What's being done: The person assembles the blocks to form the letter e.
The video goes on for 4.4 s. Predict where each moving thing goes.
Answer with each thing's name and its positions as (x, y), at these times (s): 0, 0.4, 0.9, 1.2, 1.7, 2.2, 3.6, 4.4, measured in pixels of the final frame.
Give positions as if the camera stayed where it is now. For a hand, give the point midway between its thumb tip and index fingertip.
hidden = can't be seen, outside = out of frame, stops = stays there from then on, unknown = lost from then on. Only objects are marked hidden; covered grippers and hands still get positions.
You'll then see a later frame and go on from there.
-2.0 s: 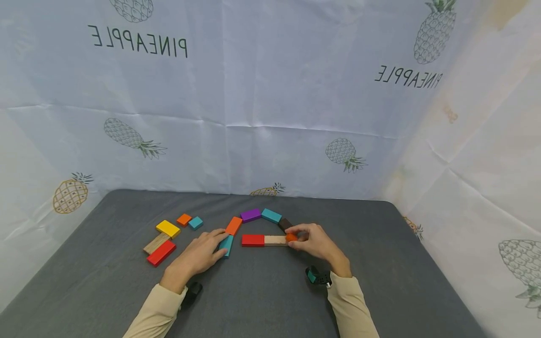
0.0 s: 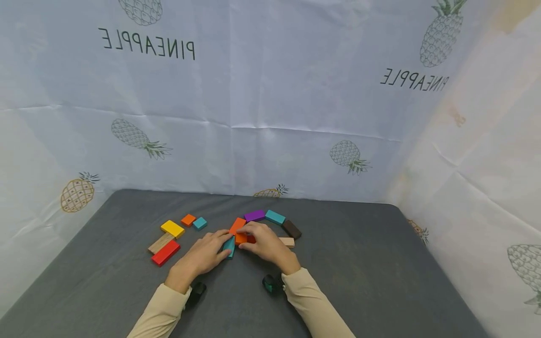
right hand: (236, 243) (235, 242) (236, 243) (237, 245) (237, 245) (238, 246) (279, 236) (289, 237)

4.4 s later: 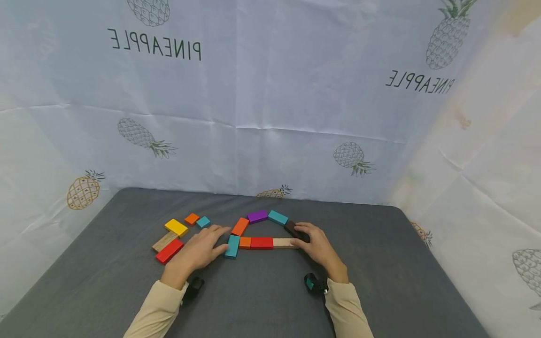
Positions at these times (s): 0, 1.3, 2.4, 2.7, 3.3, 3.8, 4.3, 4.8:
red rectangular block: (169, 251) (173, 249) (191, 263) (199, 266) (209, 269) (214, 269) (221, 270) (228, 270)
left hand: (227, 241) (176, 249) (194, 261) (203, 266) (213, 269) (214, 274) (221, 275) (226, 277)

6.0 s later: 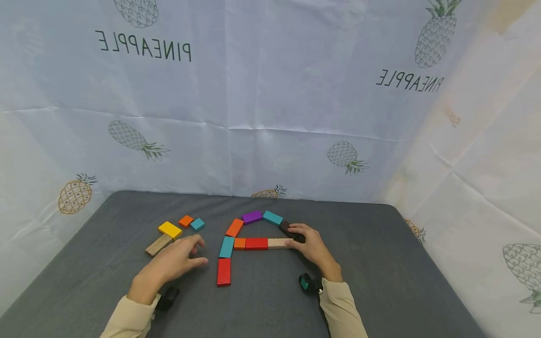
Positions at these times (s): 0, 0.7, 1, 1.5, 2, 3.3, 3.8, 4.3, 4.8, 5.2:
natural wood rectangular block: (158, 245) hidden hidden hidden (166, 242) (195, 249) (207, 255) (221, 263) (228, 270) (237, 280)
left hand: (204, 260) (180, 246) (170, 244) (167, 248) (167, 251) (198, 256) (209, 261) (223, 270) (232, 279) (240, 289)

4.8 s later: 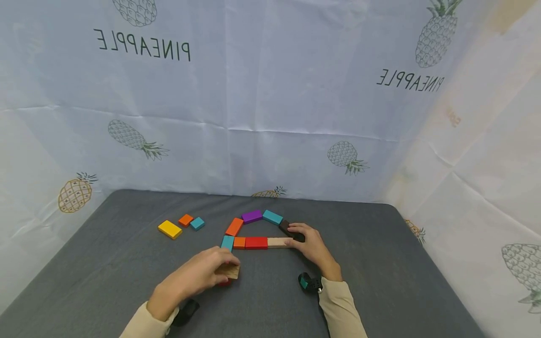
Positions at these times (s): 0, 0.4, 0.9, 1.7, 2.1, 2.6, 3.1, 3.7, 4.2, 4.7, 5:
natural wood rectangular block: (228, 271) (237, 281) (244, 293) (242, 295) (240, 295) (238, 297) stops
left hand: (232, 280) (240, 290) (247, 303) (239, 302) (234, 296) (236, 304) (233, 303) (233, 304) (232, 297) (215, 264) (208, 257)

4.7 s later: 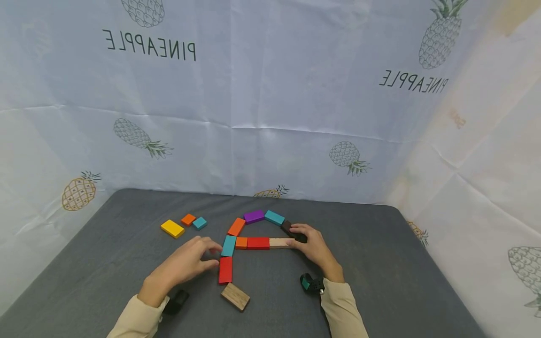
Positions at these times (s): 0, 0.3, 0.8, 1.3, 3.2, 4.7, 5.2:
yellow rectangular block: (172, 228) (172, 228) (172, 228) (177, 230) (188, 240) (229, 256) (242, 268)
left hand: (217, 264) (210, 256) (197, 245) (184, 234) (188, 247) (229, 264) (243, 275)

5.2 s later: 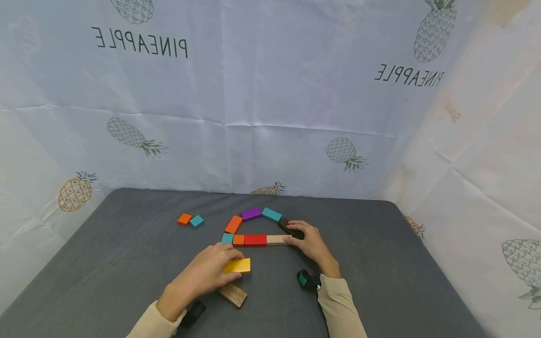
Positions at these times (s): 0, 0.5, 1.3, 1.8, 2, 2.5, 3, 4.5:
yellow rectangular block: (238, 267) (251, 279) (262, 296) stops
left hand: (240, 273) (254, 286) (265, 304) (263, 311) (258, 311) (251, 309) (256, 307) (256, 309)

